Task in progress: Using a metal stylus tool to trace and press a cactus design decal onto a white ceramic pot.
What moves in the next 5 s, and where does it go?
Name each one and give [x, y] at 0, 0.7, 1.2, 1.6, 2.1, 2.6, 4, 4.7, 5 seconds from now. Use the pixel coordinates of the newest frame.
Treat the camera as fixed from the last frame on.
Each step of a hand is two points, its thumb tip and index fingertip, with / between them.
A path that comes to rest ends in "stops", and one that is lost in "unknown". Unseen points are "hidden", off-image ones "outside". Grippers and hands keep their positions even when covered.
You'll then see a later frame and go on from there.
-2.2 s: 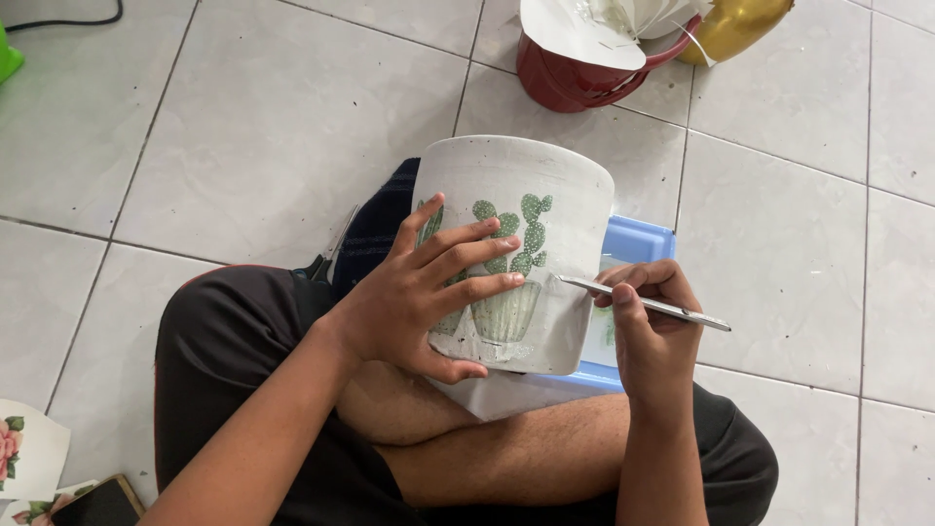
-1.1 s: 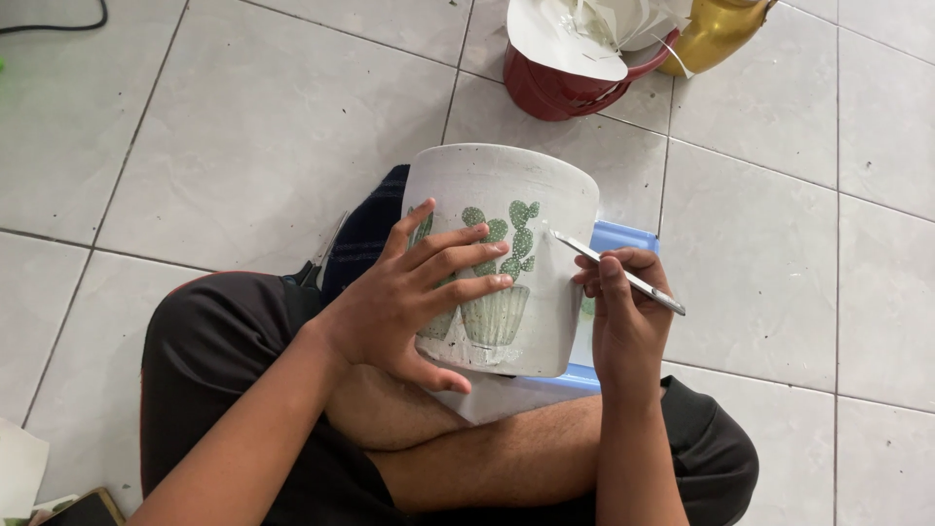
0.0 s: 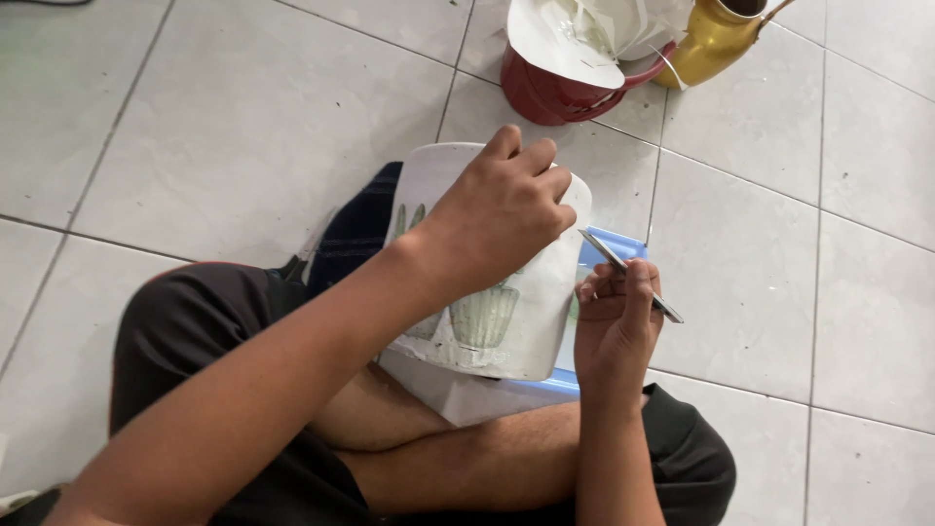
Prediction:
slim metal craft knife: [631, 275] [651, 269] [604, 273] [600, 270] [608, 275] [627, 332] [533, 392] [524, 398] [522, 400]
right hand: [638, 264]/[626, 271] [661, 259]/[646, 260] [594, 258]/[590, 268] [588, 257]/[587, 265] [596, 258]/[593, 270] [635, 320]/[599, 303] [525, 394]/[540, 361] [512, 400]/[532, 370] [512, 401]/[530, 374]

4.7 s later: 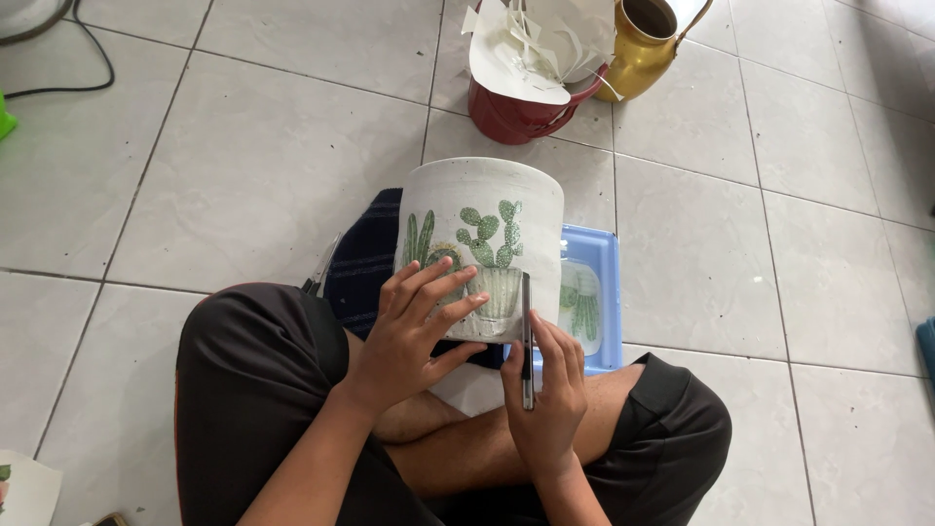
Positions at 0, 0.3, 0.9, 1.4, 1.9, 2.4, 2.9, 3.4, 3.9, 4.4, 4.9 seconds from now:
slim metal craft knife: [527, 340] [526, 343] [527, 344] [538, 343] [536, 343] [531, 342] [530, 343] [525, 345] [524, 350] [520, 358] [517, 364]
left hand: [486, 344]/[486, 297] [487, 346]/[487, 297] [513, 352]/[519, 284] [526, 328]/[532, 276] [532, 343]/[533, 278] [508, 297]/[532, 277] [494, 289]/[527, 276] [497, 290]/[524, 274] stops
right hand: [518, 345]/[531, 316] [518, 346]/[529, 319] [518, 347]/[531, 321] [530, 347]/[542, 321] [527, 347]/[538, 321] [519, 348]/[533, 322] [520, 349]/[531, 323] [513, 350]/[525, 324] [515, 355]/[524, 328] [510, 363]/[521, 334] [508, 368]/[517, 344]

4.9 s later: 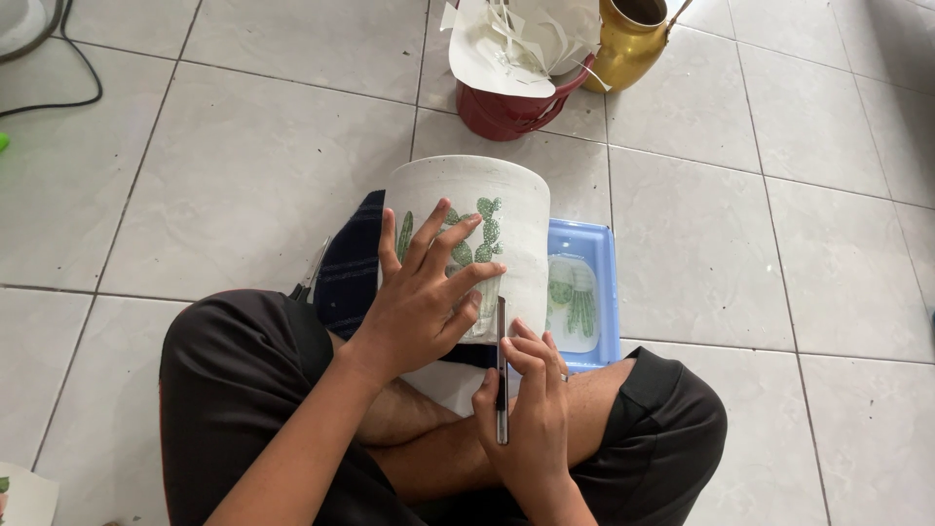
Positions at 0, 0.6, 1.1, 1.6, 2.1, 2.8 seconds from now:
slim metal craft knife: [501, 370] [498, 379] [494, 387] [488, 393] [493, 417] [518, 394]
right hand: [492, 374]/[500, 350] [489, 385]/[496, 363] [488, 388]/[493, 371] [481, 394]/[487, 375] [485, 418]/[486, 399] [508, 398]/[515, 372]

